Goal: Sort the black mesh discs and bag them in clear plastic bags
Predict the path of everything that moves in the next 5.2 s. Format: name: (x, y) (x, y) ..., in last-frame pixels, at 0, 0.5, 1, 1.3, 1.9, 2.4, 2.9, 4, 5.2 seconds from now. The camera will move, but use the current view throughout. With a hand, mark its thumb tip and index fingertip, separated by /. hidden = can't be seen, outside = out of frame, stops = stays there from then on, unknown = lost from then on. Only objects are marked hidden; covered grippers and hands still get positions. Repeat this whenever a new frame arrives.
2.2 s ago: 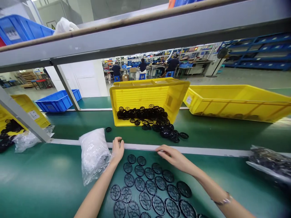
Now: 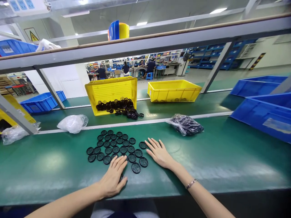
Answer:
black mesh disc: (141, 115) (141, 115) (144, 113) (139, 122) (141, 139) stops
black mesh disc: hidden hidden hidden hidden (136, 114) (135, 114) (127, 128) stops
left hand: (124, 177)/(129, 162) (138, 199)/(144, 193) unknown
right hand: (147, 150)/(145, 141) (147, 138)/(146, 133) (143, 113)/(142, 114) (138, 118)/(138, 120) (134, 114)/(135, 113) (134, 115)/(133, 112) (129, 120)/(131, 122) (138, 117)/(138, 116) (140, 122)/(141, 120)

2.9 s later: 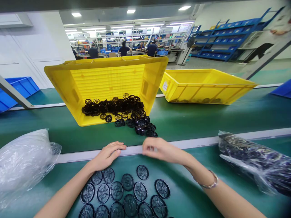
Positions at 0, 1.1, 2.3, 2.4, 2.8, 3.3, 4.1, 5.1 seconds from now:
black mesh disc: hidden (155, 133) (162, 148) (167, 165) (173, 175) stops
black mesh disc: hidden hidden (153, 126) (153, 126) (155, 125) (167, 151) hidden hidden
black mesh disc: hidden hidden hidden hidden hidden hidden (144, 129) (153, 177)
right hand: (143, 153)/(147, 154) (155, 136)/(154, 134) (164, 154)/(164, 150) (170, 167)/(170, 164) (151, 128)/(151, 126) (167, 145)/(164, 149) (142, 132)/(143, 129) (140, 133)/(139, 127)

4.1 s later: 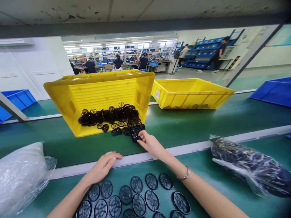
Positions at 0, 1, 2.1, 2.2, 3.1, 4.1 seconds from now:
black mesh disc: (138, 137) (146, 185) stops
black mesh disc: hidden (137, 138) (139, 176) stops
black mesh disc: hidden hidden (129, 145) (129, 145) (127, 180) (127, 180)
right hand: (138, 140)/(139, 137) (135, 141)/(135, 136) (135, 167)/(132, 167) (132, 156)/(130, 154) (131, 156)/(130, 159) (139, 150)/(137, 153)

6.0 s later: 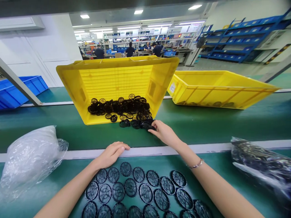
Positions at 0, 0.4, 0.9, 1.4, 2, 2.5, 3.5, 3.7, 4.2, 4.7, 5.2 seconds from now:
black mesh disc: (151, 128) (145, 165) (154, 178) stops
black mesh disc: hidden hidden (143, 126) (138, 144) (142, 169) stops
black mesh disc: hidden hidden hidden hidden (147, 125) (150, 128) (170, 172) stops
black mesh disc: hidden hidden hidden hidden hidden hidden (159, 124) (158, 123) (160, 125) (156, 163) (156, 163)
right hand: (148, 130)/(151, 128) (143, 166)/(141, 161) (146, 130)/(141, 125) (140, 145)/(143, 147) (147, 131)/(144, 128) (149, 131)/(148, 128) (155, 157)/(154, 156) (155, 129)/(156, 128) (158, 127)/(159, 126) (149, 149)/(149, 151) (137, 125)/(135, 123)

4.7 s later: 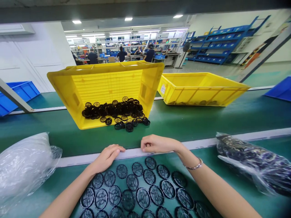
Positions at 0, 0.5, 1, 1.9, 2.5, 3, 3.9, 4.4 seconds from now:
black mesh disc: hidden (131, 126) (137, 166) hidden hidden hidden hidden hidden
black mesh disc: hidden hidden hidden hidden (125, 142) (119, 164) stops
black mesh disc: hidden hidden hidden hidden hidden (120, 126) (106, 167) (106, 167)
left hand: (120, 150)/(126, 152) (120, 150)/(126, 152) (120, 150)/(126, 152) (110, 138)/(120, 144) (108, 136)/(117, 141) (106, 134)/(115, 138) (98, 131)/(107, 133) (98, 131)/(107, 134)
right hand: (143, 149)/(143, 151) (131, 126)/(129, 125) (133, 161)/(131, 161) (126, 154)/(125, 154) (125, 139)/(123, 138) (120, 133)/(121, 133) (107, 156)/(106, 155) (118, 128)/(117, 128)

